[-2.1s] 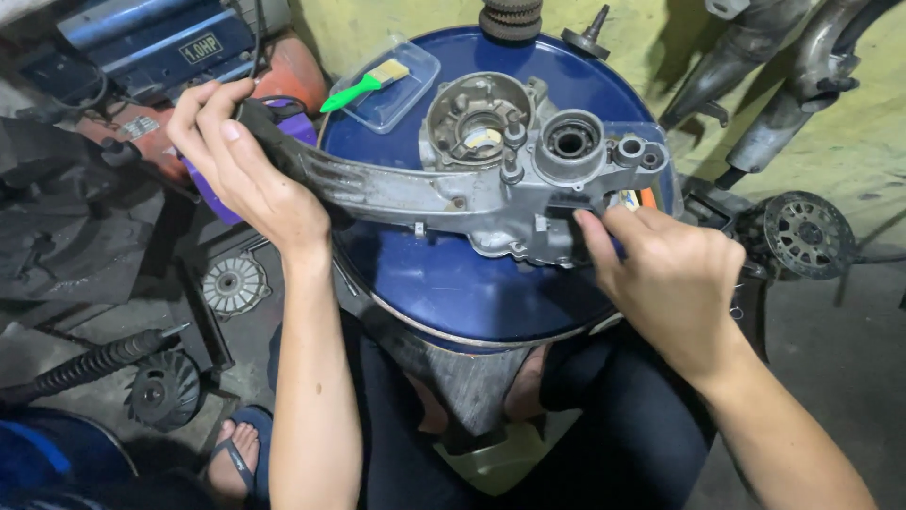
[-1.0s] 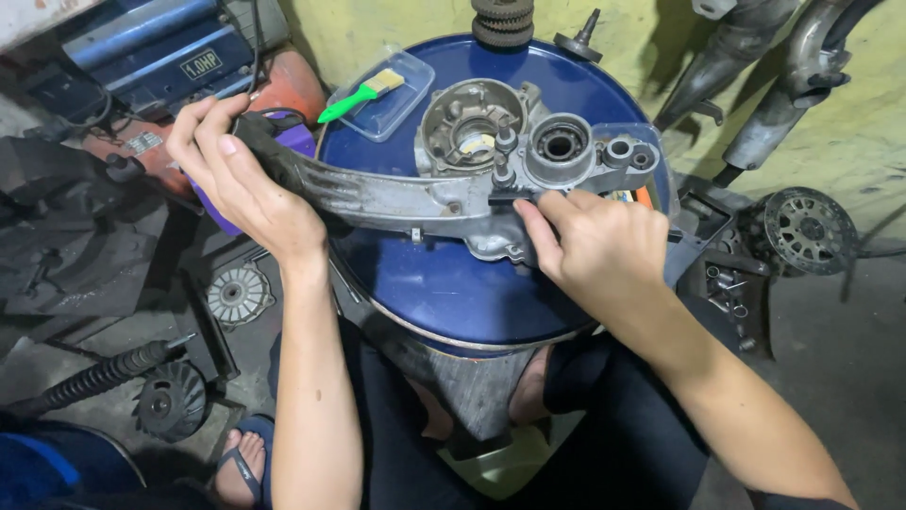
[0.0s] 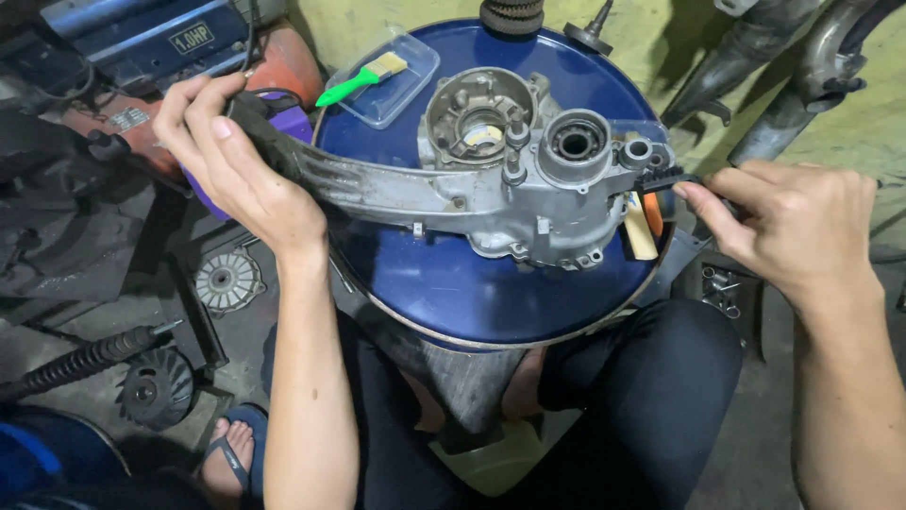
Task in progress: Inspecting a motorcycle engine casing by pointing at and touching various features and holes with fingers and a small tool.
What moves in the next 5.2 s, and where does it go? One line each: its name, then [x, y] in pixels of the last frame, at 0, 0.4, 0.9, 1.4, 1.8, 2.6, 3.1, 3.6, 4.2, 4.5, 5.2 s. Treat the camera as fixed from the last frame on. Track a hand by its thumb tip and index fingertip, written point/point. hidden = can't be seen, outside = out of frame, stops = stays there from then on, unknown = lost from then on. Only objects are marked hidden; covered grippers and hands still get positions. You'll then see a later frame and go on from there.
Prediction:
small black cleaning brush: [671, 183] [622, 191] [648, 181] [629, 182] [621, 184] [605, 187] [647, 180] [645, 177] [639, 179] [617, 182] [615, 184]
right hand: [686, 180]/[733, 216] [634, 200]/[671, 235] [661, 181]/[686, 207] [635, 192]/[658, 212] [626, 194]/[644, 214] [605, 197]/[639, 221] [653, 186]/[682, 220] [650, 182]/[664, 196] [642, 185]/[660, 215] [614, 193]/[641, 218] [618, 185]/[632, 218]

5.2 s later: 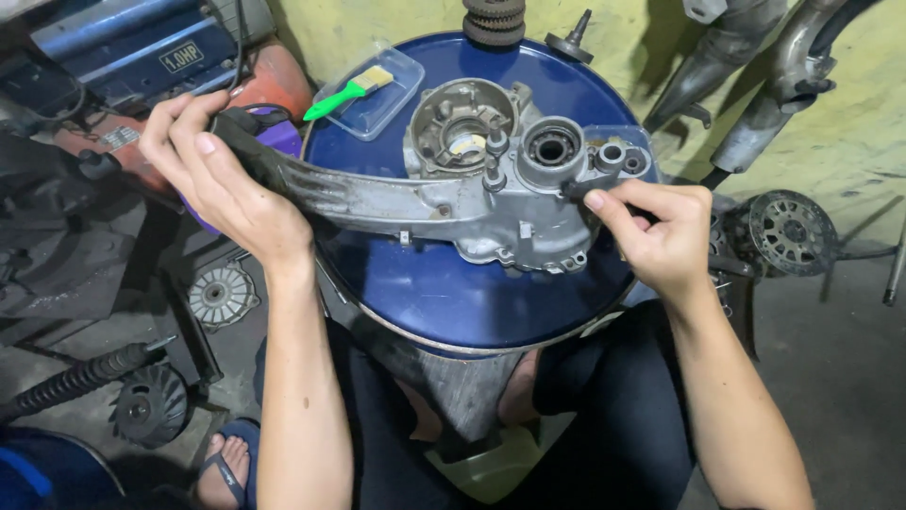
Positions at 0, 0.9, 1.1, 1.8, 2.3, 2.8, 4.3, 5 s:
small black cleaning brush: [587, 188] [580, 220] [581, 206] [590, 186] [603, 189] [601, 203] [585, 189] [604, 184]
right hand: [590, 190]/[605, 221] [591, 229]/[591, 266] [590, 211]/[586, 250] [594, 189]/[613, 232] [606, 194]/[643, 245] [609, 205]/[637, 247] [586, 195]/[643, 230] [608, 190]/[643, 222]

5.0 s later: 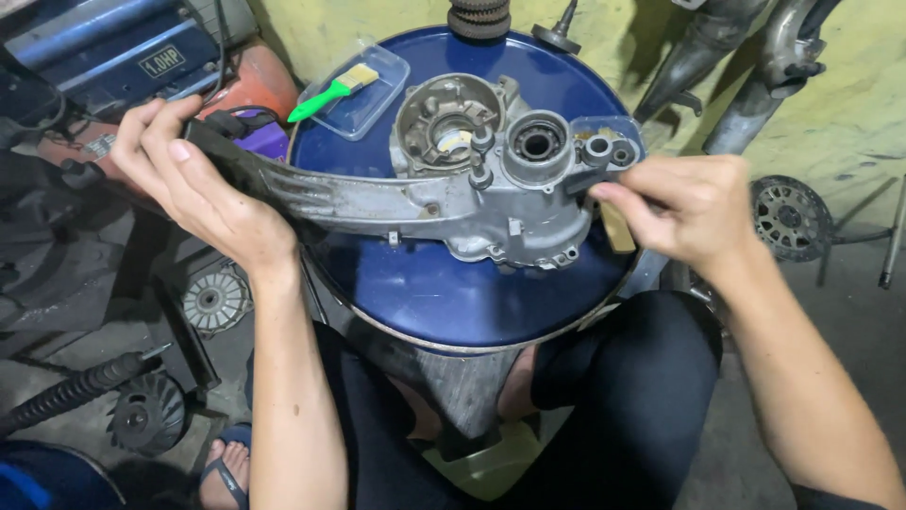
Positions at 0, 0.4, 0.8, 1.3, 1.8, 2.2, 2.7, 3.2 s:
small black cleaning brush: [592, 180] [585, 181] [633, 169] [605, 179] [555, 199] [619, 177] [612, 179] [558, 204]
right hand: [596, 187]/[632, 217] [588, 190]/[641, 221] [637, 167]/[677, 195] [611, 183]/[645, 203] [555, 205]/[610, 223] [626, 177]/[672, 200] [618, 181]/[657, 203] [558, 211]/[606, 224]

